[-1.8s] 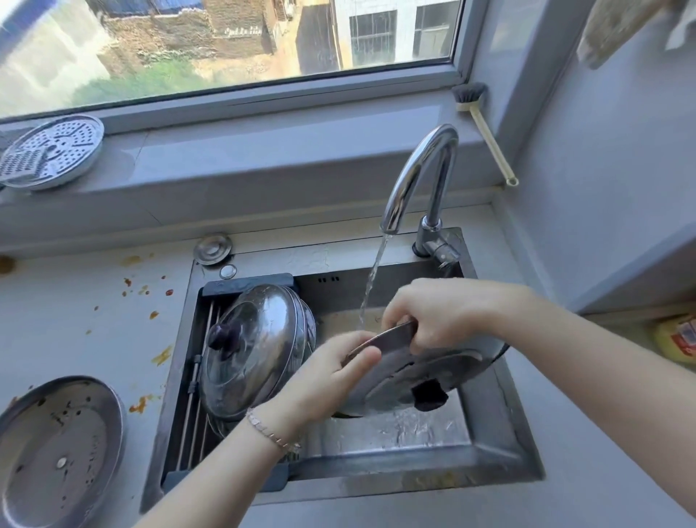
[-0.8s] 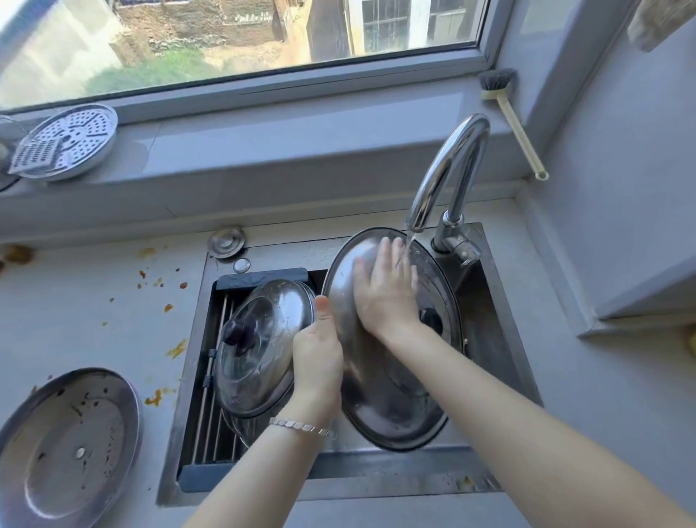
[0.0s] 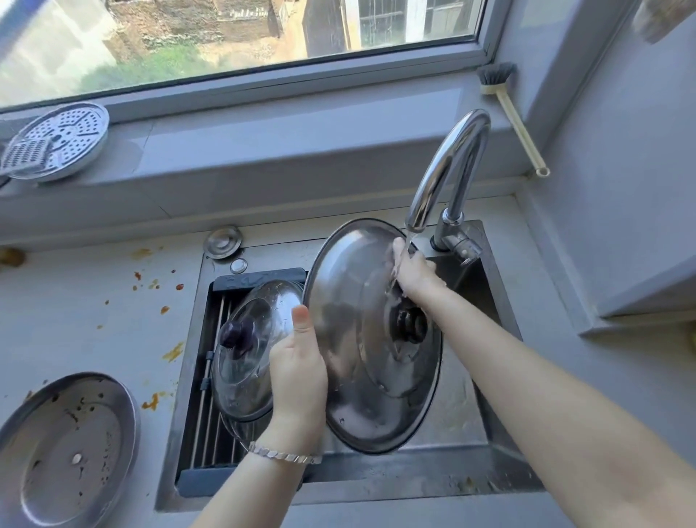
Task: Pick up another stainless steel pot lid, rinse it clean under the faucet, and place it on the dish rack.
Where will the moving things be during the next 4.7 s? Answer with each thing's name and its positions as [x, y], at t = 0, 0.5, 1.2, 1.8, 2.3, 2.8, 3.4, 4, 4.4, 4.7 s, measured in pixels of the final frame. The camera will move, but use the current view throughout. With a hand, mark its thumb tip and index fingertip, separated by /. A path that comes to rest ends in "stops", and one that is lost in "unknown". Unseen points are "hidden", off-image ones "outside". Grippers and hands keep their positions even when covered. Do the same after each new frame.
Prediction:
large steel pot lid with black knob: [375, 334] [362, 312] [338, 291] [378, 325] [378, 350] [439, 352] [350, 336] [448, 370] [469, 350] [398, 361]
left hand: [298, 304]/[313, 355] [256, 295]/[290, 310] [232, 298]/[264, 305] [279, 319]/[318, 327] [281, 305]/[314, 325] [339, 363]/[373, 378] [248, 308]/[275, 332] [479, 358]/[478, 362] [352, 348]/[367, 379] [301, 307]/[322, 319]
right hand: [396, 247]/[405, 253] [412, 269]/[423, 248] [341, 333]/[348, 284] [339, 387]/[312, 366] [467, 333]/[452, 335] [522, 283]/[518, 274] [441, 338]/[439, 326] [448, 321]/[451, 315] [555, 310]/[555, 311] [477, 376]/[454, 373]

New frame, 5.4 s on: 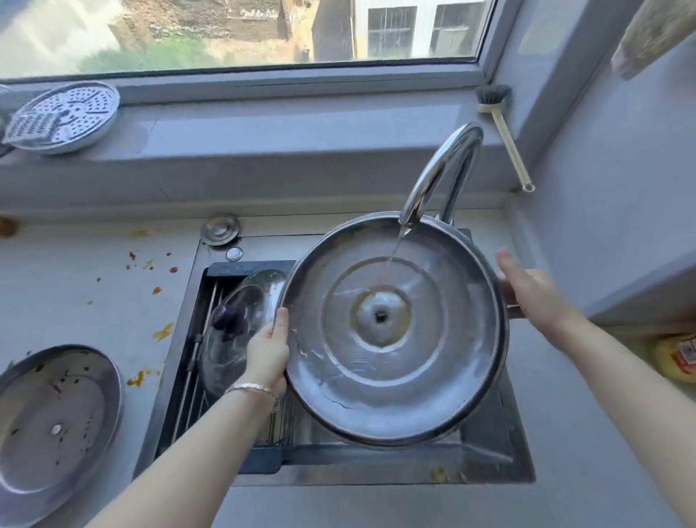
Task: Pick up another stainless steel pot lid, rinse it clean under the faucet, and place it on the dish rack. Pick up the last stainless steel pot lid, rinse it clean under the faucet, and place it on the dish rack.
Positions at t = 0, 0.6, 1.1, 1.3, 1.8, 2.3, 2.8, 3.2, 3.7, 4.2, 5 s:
large steel pot lid with black knob: [391, 327] [349, 324] [340, 318] [355, 303] [416, 353] [377, 312] [236, 350] [231, 359] [250, 363] [226, 373] [226, 373]
steel pot lid with white knob: [53, 429] [53, 429] [53, 429] [53, 429] [53, 429] [53, 429] [53, 429] [53, 429] [53, 429] [53, 429] [35, 348]
left hand: [285, 303]/[296, 328] [278, 262]/[268, 299] [326, 302]/[329, 311] [335, 269]/[354, 298] [311, 345]/[316, 349] [238, 380]/[245, 379] [153, 395]/[156, 395] [143, 420]/[150, 419] [132, 421]/[138, 422] [65, 437]/[70, 440] outside
right hand: [492, 250]/[476, 294] [430, 255]/[425, 264] [337, 365]/[340, 339] [377, 319]/[379, 314] [393, 310]/[415, 330] [352, 243]/[383, 279] [248, 283]/[268, 302] [255, 316]/[256, 322] [291, 349]/[305, 345] [215, 354]/[225, 312] [108, 357]/[89, 352]

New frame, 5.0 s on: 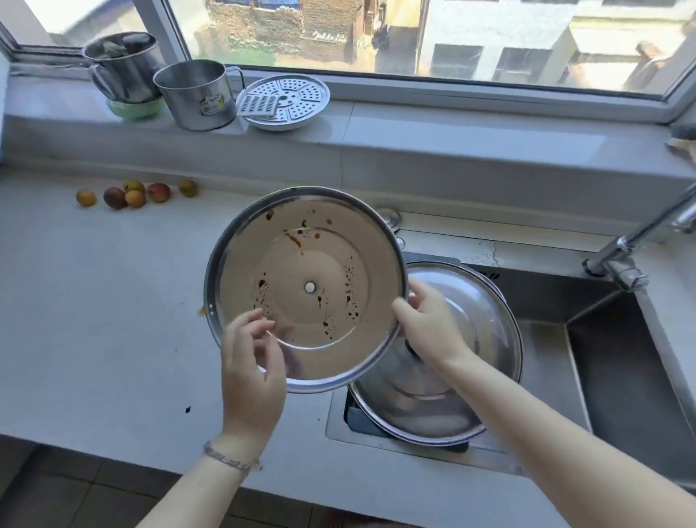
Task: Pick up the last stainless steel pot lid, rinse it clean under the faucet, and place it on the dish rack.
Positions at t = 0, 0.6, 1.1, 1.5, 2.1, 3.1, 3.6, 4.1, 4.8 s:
steel pot lid with white knob: [307, 288] [567, 313] [559, 318] [572, 310] [575, 314] [635, 332] [631, 328] [597, 299] [591, 343]
chrome faucet handle: [629, 277] [629, 277] [630, 273] [631, 275] [631, 278] [650, 275] [662, 274] stops
left hand: [269, 333]/[275, 323] [485, 289]/[487, 303] [511, 288]/[515, 302] [524, 271]/[542, 296] [524, 269]/[533, 290] [561, 274]/[553, 280] [560, 284]/[585, 305] [592, 241]/[579, 267] [573, 282]/[563, 296]
right hand: [395, 305]/[378, 298] [667, 327]/[644, 325] [634, 260]/[615, 291] [630, 275]/[622, 293] [642, 277]/[632, 292] [578, 323]/[548, 286] [588, 285]/[615, 262] [611, 335]/[584, 322] [613, 345]/[604, 327]

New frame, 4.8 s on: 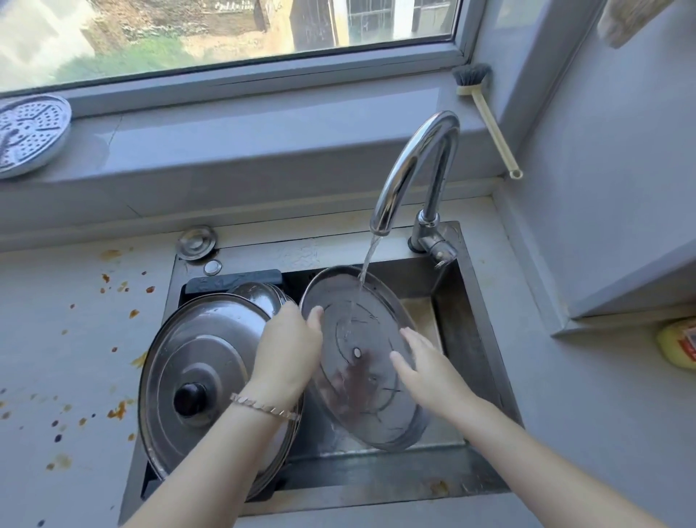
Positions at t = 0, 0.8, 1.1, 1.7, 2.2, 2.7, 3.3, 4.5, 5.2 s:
steel pot lid with white knob: [362, 356] [400, 343] [393, 345] [383, 296] [338, 283] [337, 297] [378, 346] [388, 342] [368, 328]
left hand: [313, 302]/[304, 321] [307, 301]/[318, 340] [299, 305]/[307, 348] [291, 277]/[314, 305] [247, 260]/[262, 301] [245, 277]/[260, 312] [308, 314]/[319, 340] [332, 295]/[356, 319] [309, 288]/[338, 314]
right hand: [392, 348]/[399, 322] [337, 308]/[351, 258] [366, 301]/[381, 262] [299, 324]/[293, 275] [403, 356]/[384, 308] [407, 391]/[371, 373] [384, 425]/[374, 412] [386, 233]/[407, 227] [368, 229]/[387, 237]

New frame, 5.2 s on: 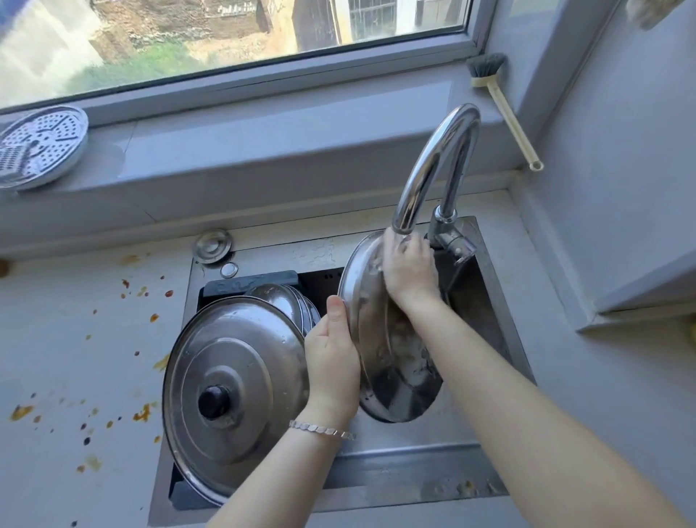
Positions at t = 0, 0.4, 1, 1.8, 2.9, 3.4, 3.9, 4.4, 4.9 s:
steel pot lid with white knob: [391, 329] [367, 301] [350, 305] [346, 308] [392, 352] [375, 350] [386, 362] [359, 331] [338, 327]
left hand: [331, 290]/[360, 315] [284, 275]/[322, 278] [262, 288]/[297, 295] [260, 301]/[284, 299] [300, 299]/[340, 322] [295, 291]/[313, 320] [316, 302]/[341, 339] [274, 287]/[298, 320] [245, 286]/[274, 303]
right hand: [387, 228]/[405, 235] [336, 344]/[337, 301] [317, 339]/[318, 292] [367, 314]/[389, 284] [418, 252]/[400, 260] [403, 255]/[394, 259] [346, 262]/[339, 260] [373, 282]/[394, 299] [359, 269]/[355, 285]

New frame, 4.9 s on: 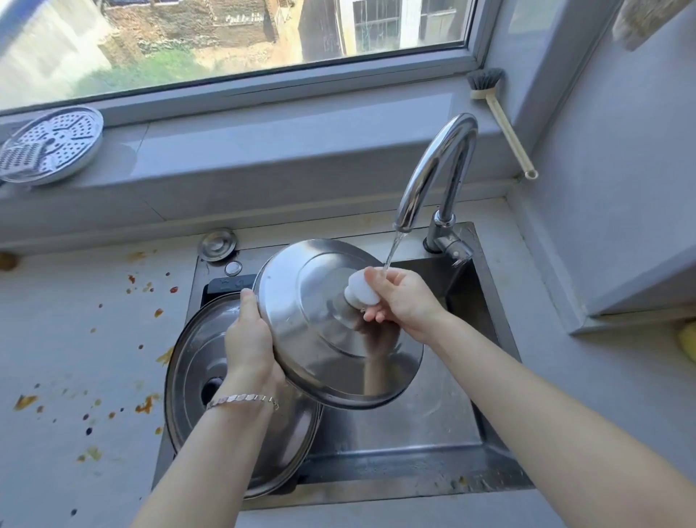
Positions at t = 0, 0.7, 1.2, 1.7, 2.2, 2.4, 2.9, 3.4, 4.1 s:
steel pot lid with white knob: [339, 321] [400, 329] [361, 349] [374, 377] [430, 353] [419, 387] [322, 368] [232, 341] [212, 346]
left hand: [252, 280]/[279, 297] [388, 253]/[374, 292] [320, 290]/[336, 323] [342, 308]/[356, 352] [327, 379]/[334, 386] [315, 396]/[324, 398] [227, 385]/[235, 385] [158, 384]/[176, 379] [164, 385]/[172, 383]
right hand: [361, 266]/[357, 282] [445, 307]/[443, 325] [436, 274]/[431, 267] [391, 339]/[396, 344] [458, 327]/[468, 353] [444, 357]/[455, 381] [318, 327]/[322, 314] [195, 328]/[214, 308] [177, 347]/[196, 318]

